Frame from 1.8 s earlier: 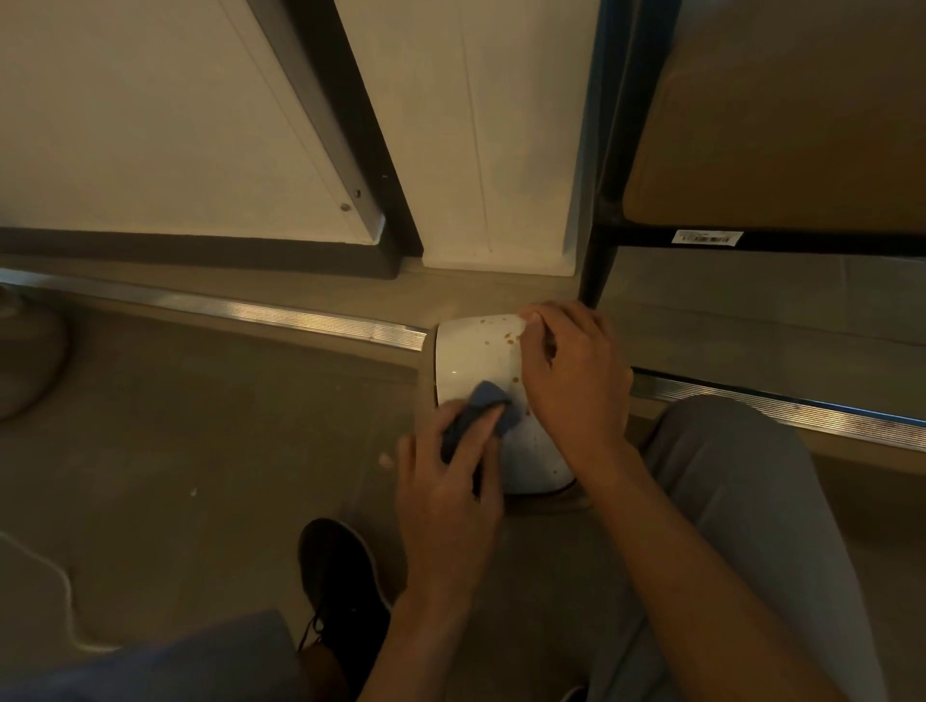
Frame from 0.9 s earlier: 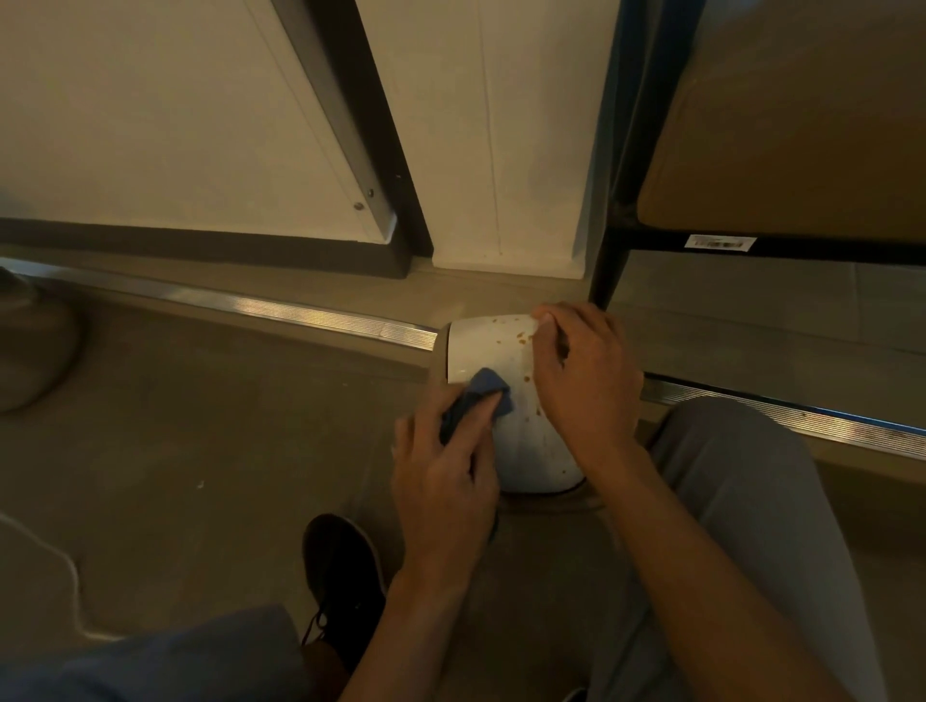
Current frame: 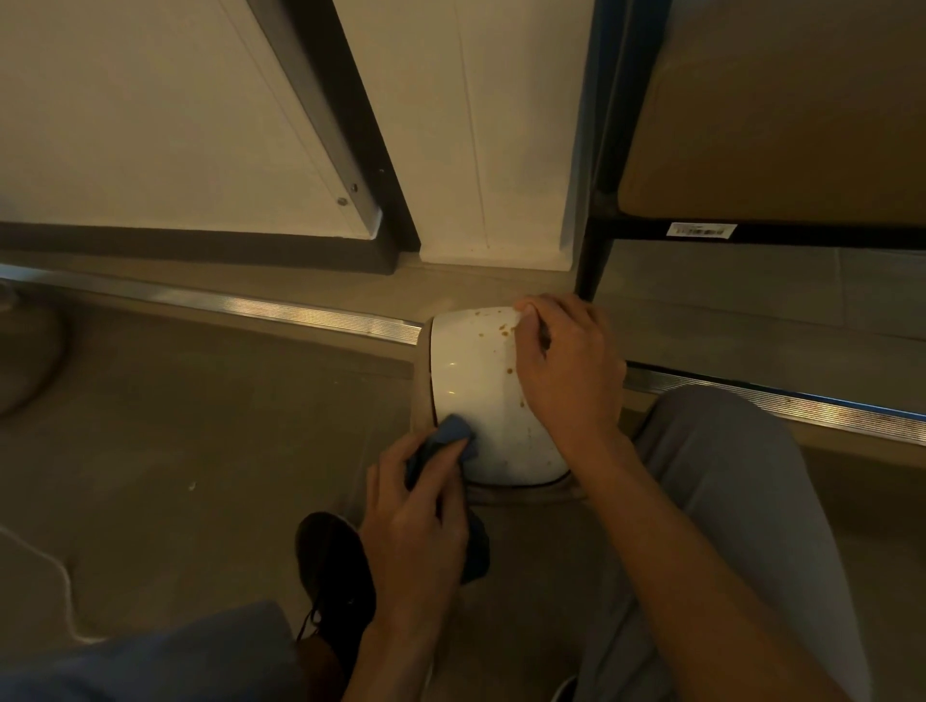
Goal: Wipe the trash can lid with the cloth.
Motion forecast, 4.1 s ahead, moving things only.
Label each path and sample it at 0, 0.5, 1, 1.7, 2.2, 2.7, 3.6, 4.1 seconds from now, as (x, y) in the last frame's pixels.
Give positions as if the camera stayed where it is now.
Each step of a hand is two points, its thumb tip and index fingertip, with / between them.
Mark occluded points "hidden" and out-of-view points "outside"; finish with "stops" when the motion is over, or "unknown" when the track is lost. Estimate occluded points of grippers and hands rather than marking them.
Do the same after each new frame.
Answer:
blue cloth: (449, 440) (462, 462) (474, 466) (446, 421) (466, 457) (456, 428) (454, 448) (447, 418)
left hand: (454, 469)/(452, 441) (467, 497)/(472, 465) (476, 494)/(481, 465) (417, 316)/(416, 307) (434, 424)/(400, 383) (430, 318)/(428, 298) (423, 354)/(412, 322) (422, 312)/(439, 299)

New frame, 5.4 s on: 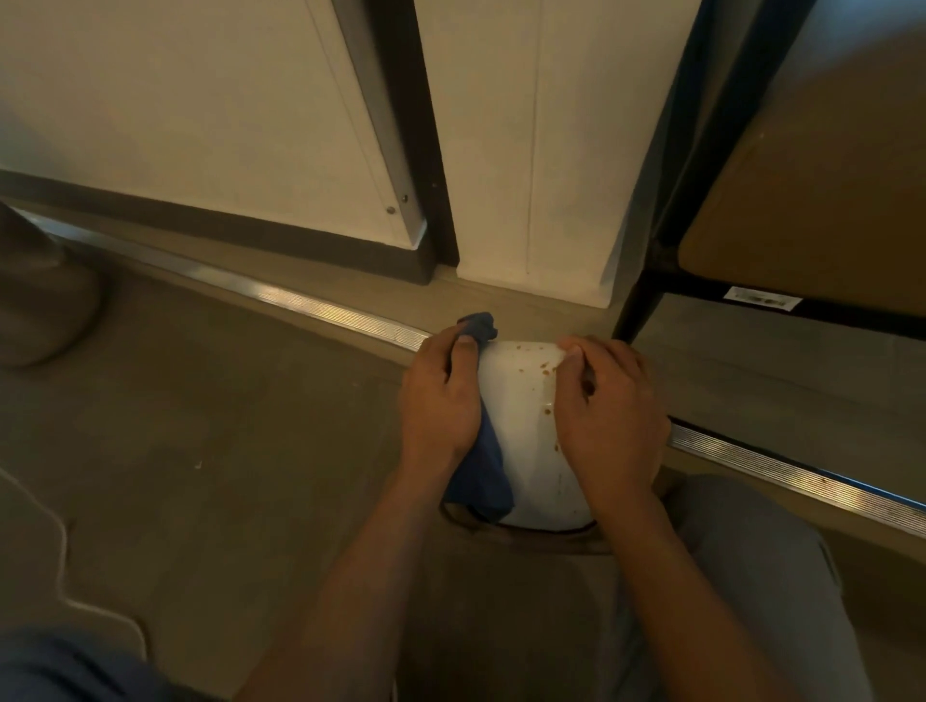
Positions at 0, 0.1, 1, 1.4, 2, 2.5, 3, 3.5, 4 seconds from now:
blue cloth: (483, 446) (484, 447) (481, 453) (476, 413) (471, 404) (471, 392) (505, 337) (531, 339) (532, 341)
left hand: (464, 336)/(488, 326) (461, 340)/(479, 327) (453, 346)/(462, 332) (480, 307)/(502, 309) (477, 307)/(495, 317) (513, 293)/(532, 298) (487, 347)/(504, 312) (513, 343)/(539, 323) (512, 353)/(538, 332)
right hand: (579, 354)/(568, 346) (578, 354)/(569, 346) (587, 344)/(583, 336) (595, 336)/(591, 331) (589, 339)/(589, 332) (592, 339)/(594, 330) (586, 345)/(587, 335) stops

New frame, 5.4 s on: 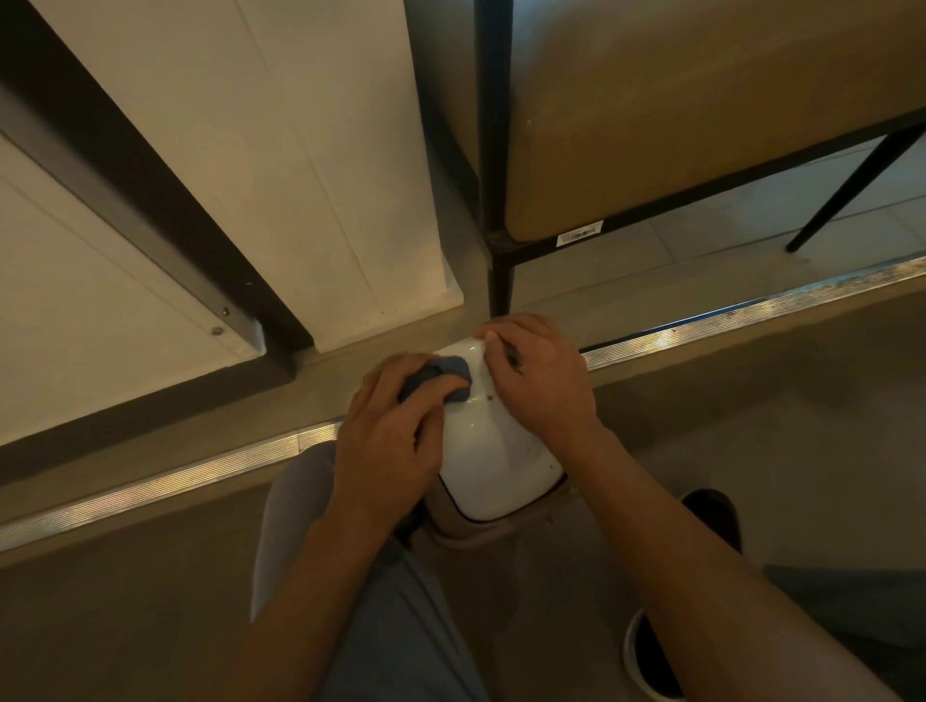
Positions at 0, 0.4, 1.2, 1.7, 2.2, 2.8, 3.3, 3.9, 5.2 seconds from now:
blue cloth: (443, 376) (446, 370) (456, 358) (471, 339) (474, 341) (425, 434) (428, 425) (427, 436) (487, 346)
left hand: (438, 403)/(450, 376) (442, 397)/(452, 367) (451, 376)/(452, 339) (459, 358)/(469, 332) (462, 358)/(471, 332) (459, 326)/(472, 306) (474, 314)/(491, 302) (496, 333)/(520, 318) (485, 365)/(509, 349)
right hand: (493, 334)/(484, 330) (495, 336)/(482, 331) (502, 329)/(490, 318) (512, 326)/(506, 311) (513, 325)/(504, 320) (526, 319)/(505, 320) (538, 300)/(504, 319) (546, 312)/(522, 338) (540, 317)/(516, 330)

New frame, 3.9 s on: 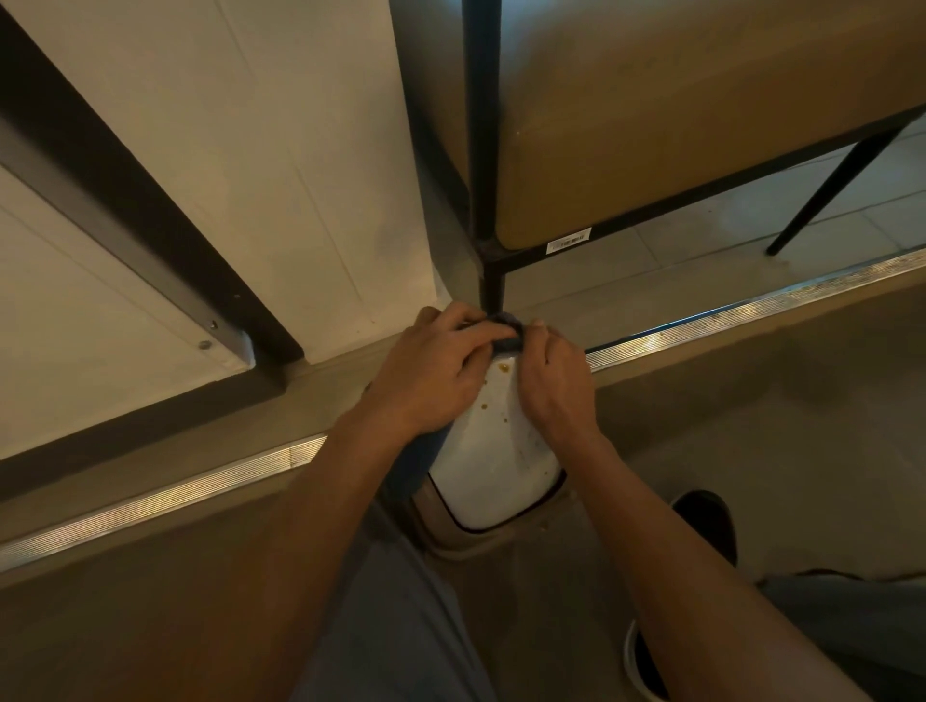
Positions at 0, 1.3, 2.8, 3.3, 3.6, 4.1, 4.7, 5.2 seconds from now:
blue cloth: (422, 446) (481, 354) (459, 340) (430, 436) (472, 338) (419, 439) (425, 445) (391, 391)
left hand: (490, 341)/(512, 325) (480, 374)/(503, 357) (455, 355)/(473, 330) (476, 322)/(496, 312) (458, 345)/(475, 320) (474, 324)/(498, 315) (469, 329)/(490, 313) (518, 343)/(537, 339)
right hand: (538, 319)/(515, 345) (532, 324)/(509, 338) (524, 329)/(499, 331) (531, 336)/(513, 353) (531, 334)/(517, 358) (552, 339)/(530, 350) (555, 341)/(522, 354) (559, 345)/(533, 366)

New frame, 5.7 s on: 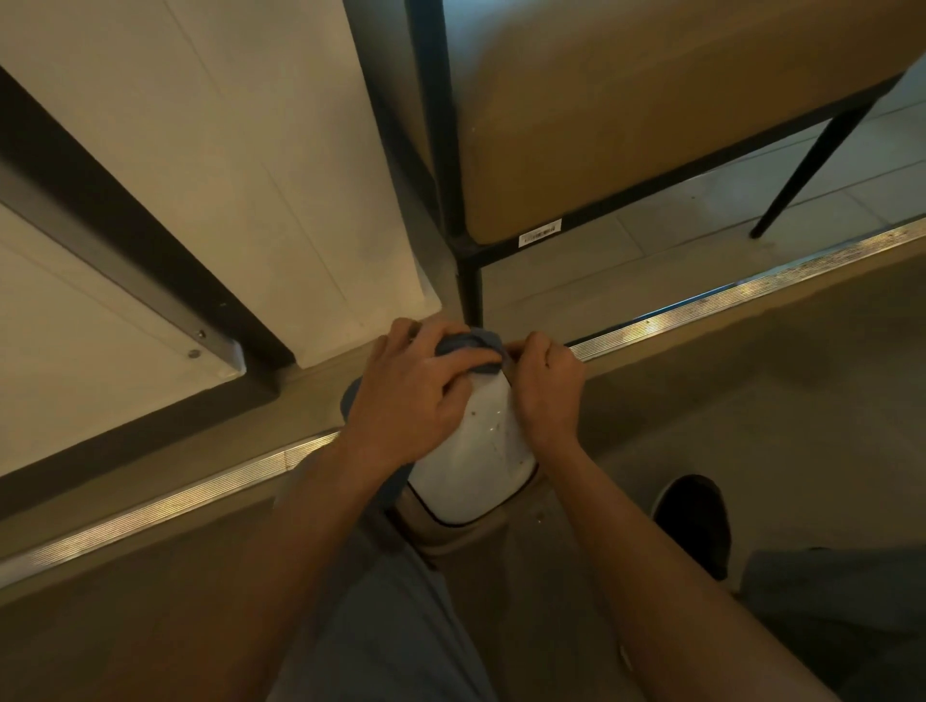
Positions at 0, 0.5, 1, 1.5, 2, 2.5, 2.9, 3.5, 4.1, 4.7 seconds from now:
blue cloth: (466, 350) (453, 346) (460, 336) (458, 352) (442, 358) (415, 422) (407, 431) (529, 386) (545, 349) (517, 380)
left hand: (463, 365)/(491, 346) (450, 355)/(478, 336) (457, 350)/(479, 327) (446, 372)/(471, 345) (438, 374)/(455, 343) (421, 362)/(394, 342) (409, 368)/(410, 342) (494, 332)/(503, 296) (408, 361)/(410, 346) (403, 363)/(413, 347)
right hand: (534, 341)/(504, 352) (536, 343)/(506, 353) (539, 342)/(510, 351) (538, 348)/(507, 355) (539, 348)/(511, 358) (531, 345)/(509, 347) (479, 366)/(469, 327) (536, 371)/(519, 349) (560, 357)/(551, 349) (530, 393)/(534, 359)

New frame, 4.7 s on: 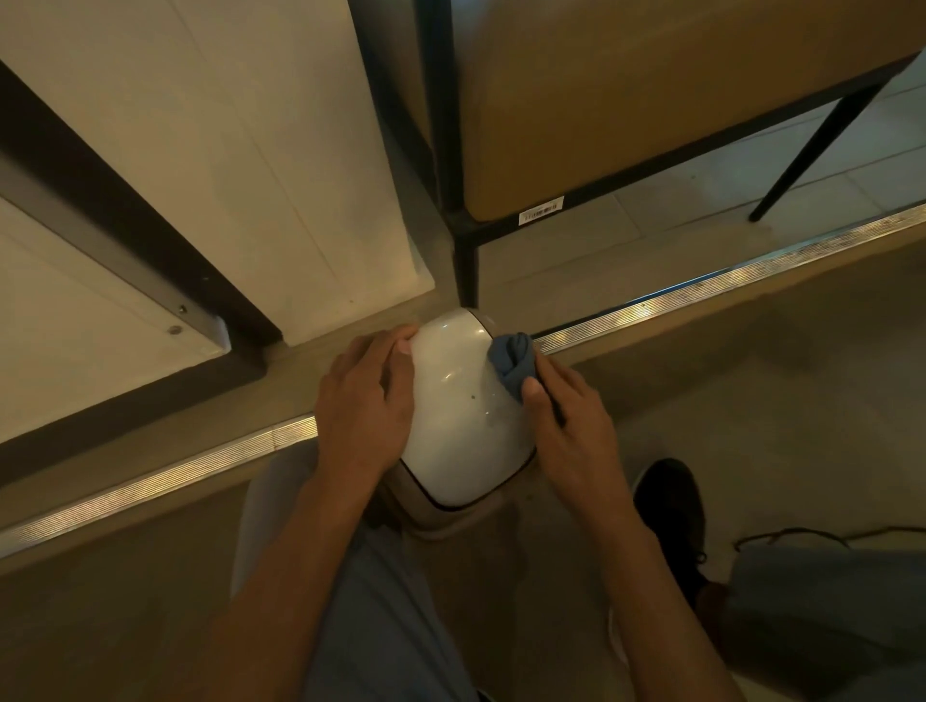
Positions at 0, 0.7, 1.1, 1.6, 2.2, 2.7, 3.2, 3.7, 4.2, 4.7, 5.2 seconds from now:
blue cloth: (515, 365) (495, 307) (505, 321) (523, 353) (497, 359) (506, 313) (525, 340) (524, 336) (485, 297) (504, 313) (538, 374)
left hand: (397, 345)/(407, 328) (429, 353)/(421, 318) (428, 354)/(418, 318) (427, 348)/(413, 316) (424, 349)/(415, 317) (435, 355)/(429, 322) (434, 351)/(425, 320) stops
right hand: (528, 378)/(533, 343) (510, 316)/(495, 343) (518, 328)/(499, 340) (531, 367)/(519, 360) (500, 379)/(518, 339) (515, 323)/(507, 328) (532, 361)/(520, 358) (537, 356)/(519, 362) (506, 307)/(487, 312) (520, 324)/(499, 328) (543, 401)/(540, 374)

